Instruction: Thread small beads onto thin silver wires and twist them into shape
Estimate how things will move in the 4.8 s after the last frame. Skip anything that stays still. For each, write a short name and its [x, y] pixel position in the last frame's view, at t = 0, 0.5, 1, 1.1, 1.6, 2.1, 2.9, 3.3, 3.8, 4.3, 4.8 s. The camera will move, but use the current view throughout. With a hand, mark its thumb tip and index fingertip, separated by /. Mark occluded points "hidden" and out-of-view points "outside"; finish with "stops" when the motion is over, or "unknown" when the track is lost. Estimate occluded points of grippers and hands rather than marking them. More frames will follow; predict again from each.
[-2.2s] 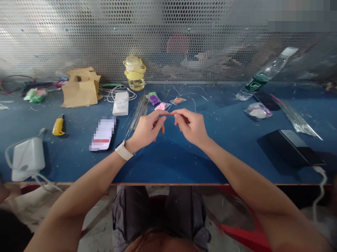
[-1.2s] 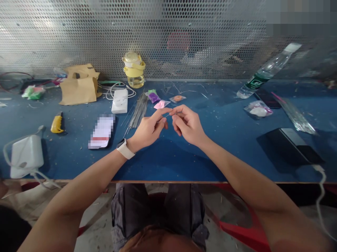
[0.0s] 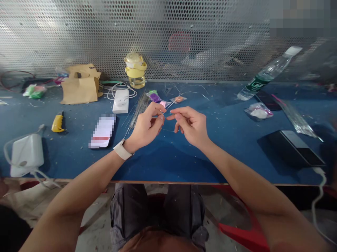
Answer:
thin silver wire with small beads: [166, 111] [168, 111] [170, 112] [170, 112] [166, 114] [169, 118] [170, 116] [171, 117] [169, 115] [174, 117] [170, 115]
left hand: [161, 117]/[165, 113] [165, 116]/[169, 113] [160, 116]/[168, 114] [159, 116]/[170, 114] [162, 118]/[166, 119] [163, 122]/[167, 124] [163, 120]/[166, 122] [167, 120]/[168, 122] [163, 117]/[167, 118] [168, 120]/[173, 119] [166, 116]/[167, 118]
right hand: [174, 114]/[169, 113] [177, 114]/[171, 113] [177, 112]/[170, 114] [176, 113]/[170, 114] [171, 119]/[166, 115] [169, 121]/[171, 120] [174, 114]/[173, 114] [171, 117]/[168, 116] [170, 116]/[168, 113] [172, 120]/[171, 121] [172, 118]/[169, 120]

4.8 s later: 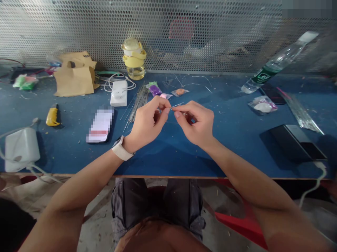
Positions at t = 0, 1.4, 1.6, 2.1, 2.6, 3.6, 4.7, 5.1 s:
thin silver wire with small beads: [172, 108] [171, 110] [172, 112] [174, 113] [175, 113] [181, 119] [171, 111] [169, 111]
left hand: [168, 109]/[169, 111] [173, 107]/[170, 111] [173, 109]/[171, 112] [172, 112]/[172, 114] [168, 113]/[171, 117] [182, 122]/[179, 124] [174, 109]/[171, 114] [174, 108]/[170, 112]
right hand: [174, 111]/[170, 113] [175, 117]/[168, 120] [176, 118]/[168, 120] [177, 117]/[170, 117] [182, 116]/[180, 122] [183, 115]/[178, 116] [174, 119]/[172, 126] [168, 119]/[167, 122]

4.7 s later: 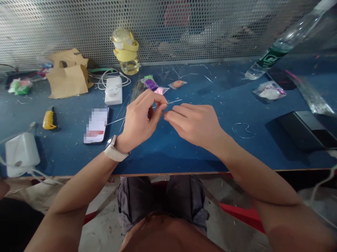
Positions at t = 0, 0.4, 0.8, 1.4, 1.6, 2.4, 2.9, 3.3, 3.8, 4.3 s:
left hand: [168, 103]/[165, 109] [168, 102]/[165, 106] [168, 101]/[164, 104] [163, 101]/[165, 102] [163, 102]/[168, 101] [157, 104]/[160, 105] [161, 107]/[165, 109] [160, 106]/[165, 108] [159, 101]/[165, 103] [164, 106]/[166, 109]
right hand: [170, 113]/[169, 121] [164, 114]/[164, 118] [165, 112]/[166, 116] [164, 116]/[164, 121] [163, 117]/[163, 121] [162, 116]/[165, 122] [162, 122]/[162, 119] [159, 124]/[160, 119] [164, 109]/[163, 120] [168, 108]/[164, 116]

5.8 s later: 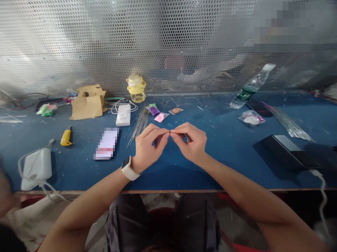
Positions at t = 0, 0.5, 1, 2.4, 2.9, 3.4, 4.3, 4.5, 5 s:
left hand: [168, 132]/[170, 133] [167, 133]/[170, 132] [168, 132]/[169, 133] [166, 131]/[167, 133] [169, 136]/[166, 136] [168, 138]/[163, 139] [161, 133]/[160, 139] [159, 132]/[160, 138] [160, 130]/[161, 135]

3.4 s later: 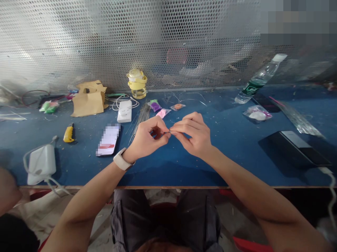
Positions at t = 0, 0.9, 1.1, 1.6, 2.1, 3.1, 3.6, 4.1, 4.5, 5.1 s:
left hand: [169, 134]/[165, 135] [162, 129]/[161, 136] [161, 128]/[161, 135] [162, 127]/[163, 132] [168, 126]/[168, 128] [169, 127]/[167, 127] [166, 128]/[167, 128] [165, 128]/[168, 127] [169, 130]/[167, 132] [166, 129]/[165, 131]
right hand: [172, 130]/[170, 133] [168, 129]/[166, 131] [168, 128]/[166, 130] [168, 127]/[167, 129] [170, 127]/[168, 127] [170, 126]/[167, 125] [167, 128]/[166, 132] [170, 125]/[167, 128] [171, 127]/[168, 127] [169, 127]/[167, 131]

